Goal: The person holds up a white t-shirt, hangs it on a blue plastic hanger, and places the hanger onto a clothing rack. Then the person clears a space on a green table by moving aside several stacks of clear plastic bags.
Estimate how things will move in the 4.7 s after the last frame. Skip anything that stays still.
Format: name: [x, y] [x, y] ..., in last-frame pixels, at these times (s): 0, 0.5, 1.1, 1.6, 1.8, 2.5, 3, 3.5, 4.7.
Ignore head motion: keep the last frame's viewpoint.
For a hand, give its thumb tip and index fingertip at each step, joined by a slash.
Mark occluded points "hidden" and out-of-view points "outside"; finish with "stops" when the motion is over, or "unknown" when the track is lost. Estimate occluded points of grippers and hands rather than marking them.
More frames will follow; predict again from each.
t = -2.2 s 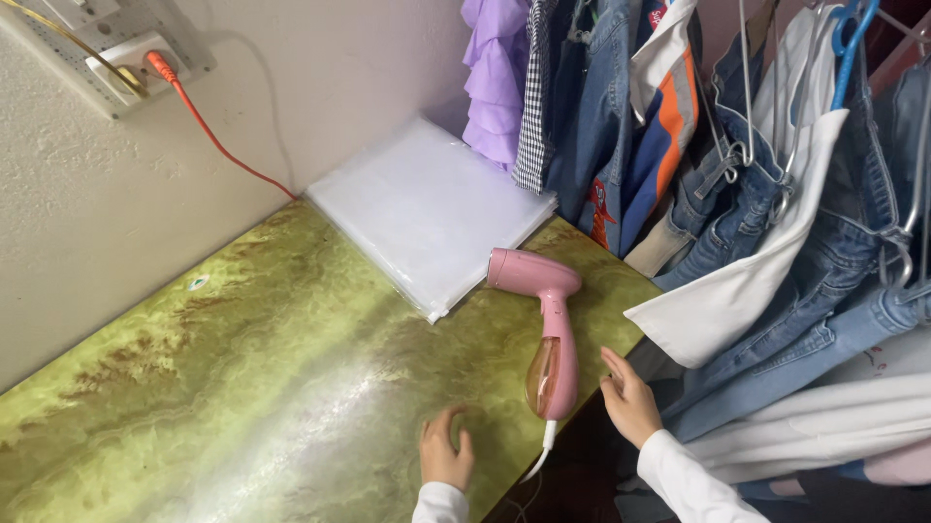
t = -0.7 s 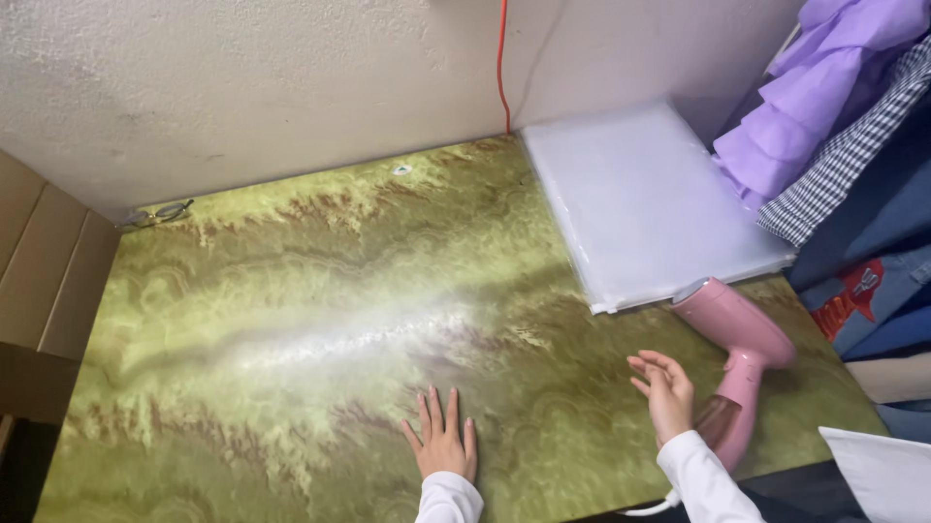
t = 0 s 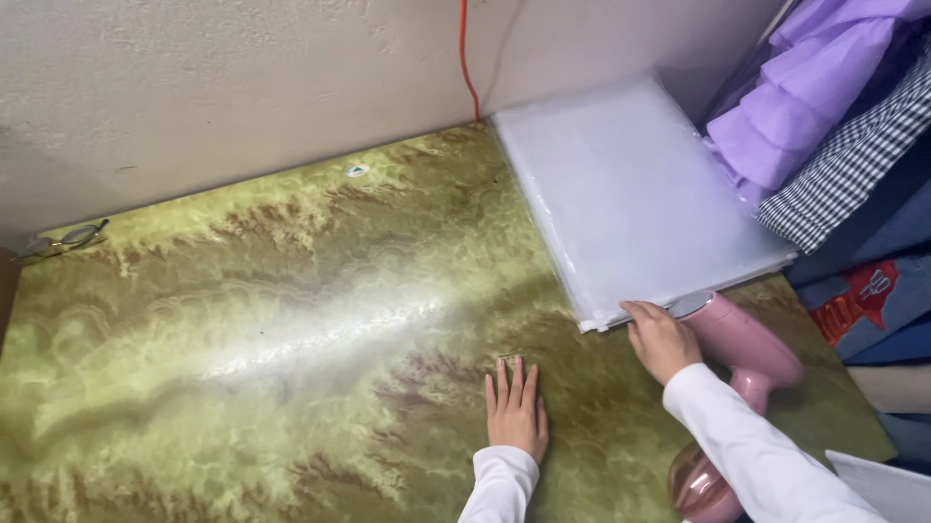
stack of clear plastic bags: [630, 203] [630, 203] [630, 195] [631, 198] [632, 197] [603, 212] [559, 233] [444, 283] [437, 284]
left hand: [541, 407]/[537, 374] [607, 338]/[585, 312] [579, 314]/[569, 318] [582, 313]/[556, 309] [582, 290]/[572, 305] [543, 304]/[524, 298] [521, 345]/[505, 337] [380, 401]/[361, 390] [371, 418]/[342, 393]
right hand: [635, 338]/[624, 314] [615, 315]/[609, 313] [603, 324]/[591, 306] [633, 326]/[599, 287] [625, 323]/[600, 287] [627, 348]/[606, 303] [605, 362]/[579, 324] [553, 342]/[553, 323] [565, 343]/[577, 349]

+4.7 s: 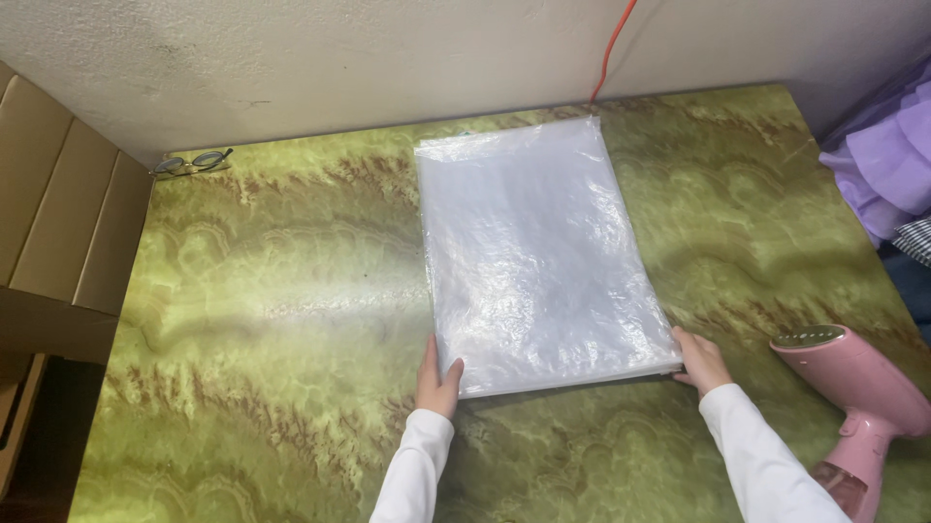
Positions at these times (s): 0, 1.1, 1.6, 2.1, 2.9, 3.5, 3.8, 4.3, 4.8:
left hand: [464, 372]/[436, 344] [597, 352]/[622, 323] [613, 360]/[610, 343] [591, 323]/[582, 315] [594, 339]/[588, 332] [609, 337]/[593, 337] [607, 328]/[596, 339] [616, 338]/[607, 344] [584, 330]/[588, 284]
right hand: [672, 335]/[676, 344] [676, 365]/[658, 355] [656, 363]/[661, 342] [652, 361]/[670, 350] [652, 359]/[668, 336] [669, 351]/[648, 357] [672, 342]/[646, 359] [656, 362]/[666, 349] [656, 360]/[665, 348]

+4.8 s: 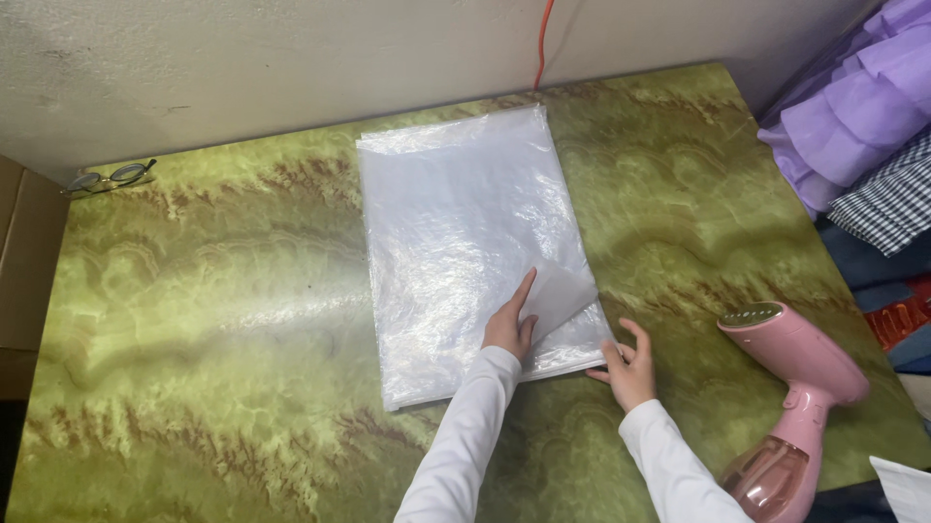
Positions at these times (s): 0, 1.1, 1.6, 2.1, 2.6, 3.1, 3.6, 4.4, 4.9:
stack of clear plastic bags: [474, 256] [472, 256] [473, 257] [471, 257] [473, 271] [452, 268] stops
small bunch of clear zip bags: hidden hidden hidden hidden [432, 217] [324, 227] [231, 274] [229, 312] [196, 323]
clear plastic zip bag: hidden hidden hidden hidden [518, 285] [538, 259] [592, 244] [534, 272] [517, 257]
left hand: [534, 327]/[534, 280] [574, 358]/[559, 332] [531, 369]/[555, 316] [498, 349]/[510, 309] [384, 298]/[387, 263] [230, 311]/[237, 291] [126, 384]/[122, 361] [155, 447]/[149, 431] [113, 461]/[111, 446]
right hand: [608, 350]/[617, 337] [607, 340]/[605, 342] [584, 349]/[592, 351] [558, 347]/[582, 339] [541, 336]/[557, 335] [605, 286]/[619, 267] [677, 263]/[683, 219] [514, 396]/[457, 359] [494, 385]/[441, 352]

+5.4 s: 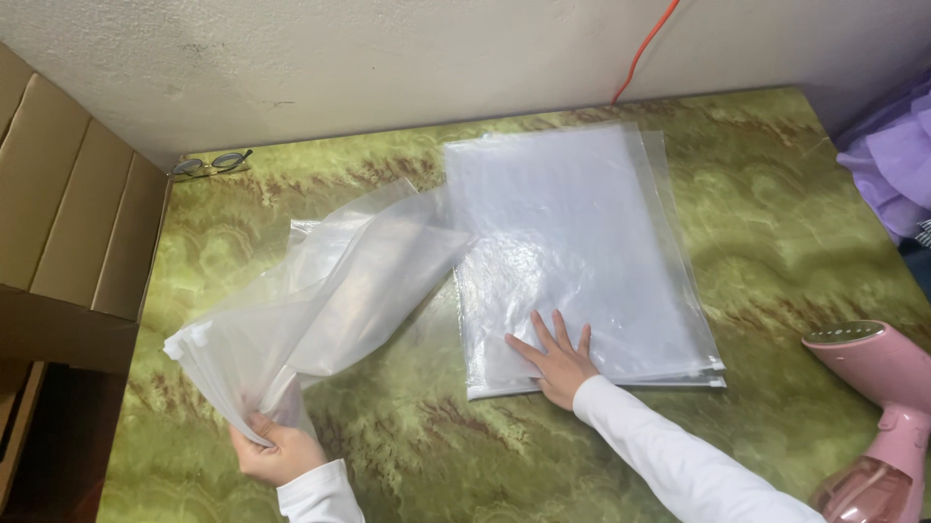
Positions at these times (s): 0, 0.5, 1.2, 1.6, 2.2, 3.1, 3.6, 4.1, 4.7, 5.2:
small bunch of clear zip bags: [323, 298] [359, 347] [442, 367] [453, 358] [450, 355] [420, 324] [475, 290] [514, 298] [515, 304] [489, 306]
clear plastic zip bag: [589, 261] [572, 272] hidden hidden hidden hidden hidden hidden hidden hidden
clear plastic zip bag: hidden hidden hidden hidden hidden [537, 306] [599, 290] hidden hidden hidden
left hand: [249, 423]/[245, 411] [340, 463]/[345, 430] [526, 497]/[502, 445] [536, 480]/[520, 438] [545, 465]/[549, 419] [469, 443]/[454, 391] [480, 387]/[478, 343] [592, 393]/[591, 350] [620, 408]/[598, 364] [506, 377]/[501, 331]
right hand: [545, 386]/[510, 347] [471, 338]/[440, 337] [572, 383]/[557, 366] [592, 411]/[589, 357] [601, 400]/[592, 376] [578, 331]/[560, 305] [704, 306]/[695, 280] [676, 311]/[636, 327] [669, 359]/[641, 332] [608, 371]/[606, 347]

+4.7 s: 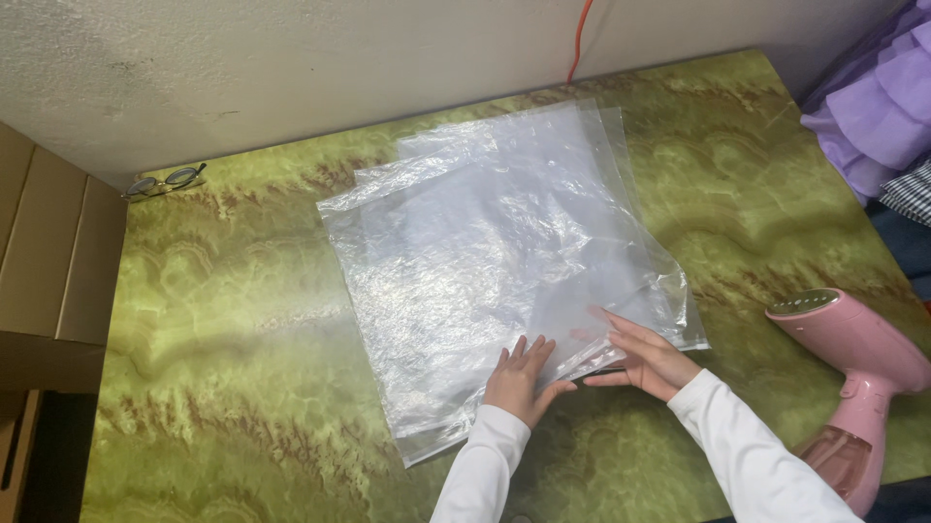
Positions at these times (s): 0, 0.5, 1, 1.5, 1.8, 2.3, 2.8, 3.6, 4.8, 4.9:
small bunch of clear zip bags: [463, 298] [435, 302] [310, 281] [297, 292] [308, 296] [393, 300] [441, 299] [495, 269] [516, 260] [516, 260]
clear plastic zip bag: hidden [524, 301] [594, 226] [579, 226] [578, 262] [576, 301] [581, 275] hidden hidden hidden
left hand: [573, 393]/[552, 350] [459, 371]/[450, 326] [279, 387]/[262, 357] [269, 389]/[261, 361] [313, 382]/[297, 354] [443, 387]/[437, 351] [501, 389]/[530, 343] [567, 362]/[591, 329] [574, 323]/[581, 289] [565, 315]/[573, 288]
right hand: [611, 342]/[590, 315] [554, 358]/[556, 333] [686, 209]/[675, 154] [576, 335]/[507, 318] [554, 397]/[506, 376] [552, 437]/[508, 387] [579, 370]/[554, 329] [576, 373]/[562, 351] [663, 292]/[683, 268] [695, 285]/[729, 265]

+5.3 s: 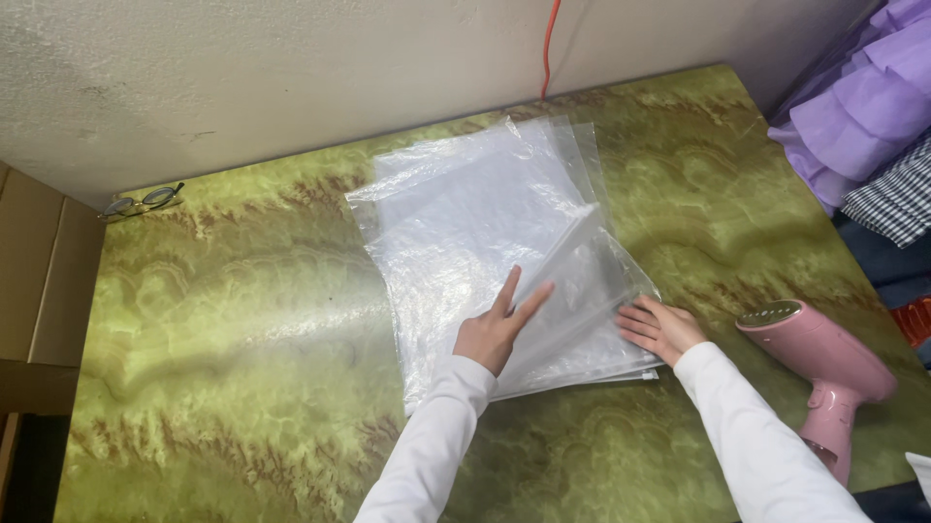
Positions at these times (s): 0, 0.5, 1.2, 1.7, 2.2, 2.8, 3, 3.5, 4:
small bunch of clear zip bags: [487, 276] [484, 282] [513, 295] [520, 313] [521, 317] [520, 320] [514, 312] [501, 253] hidden
left hand: [509, 323]/[546, 290] [489, 314]/[504, 290] [565, 390]/[572, 381] [612, 443]/[633, 428] [447, 436]/[446, 442] [450, 426]/[429, 420] [443, 422]/[438, 392] [415, 330]/[412, 283] [411, 354]/[395, 341]
right hand: [642, 302]/[637, 311] [620, 306]/[625, 290] [661, 324]/[658, 327] [658, 323]/[661, 324] [637, 333]/[634, 332] [635, 344]/[639, 336] [626, 335]/[620, 329] [606, 281]/[603, 269] [619, 302]/[624, 292]

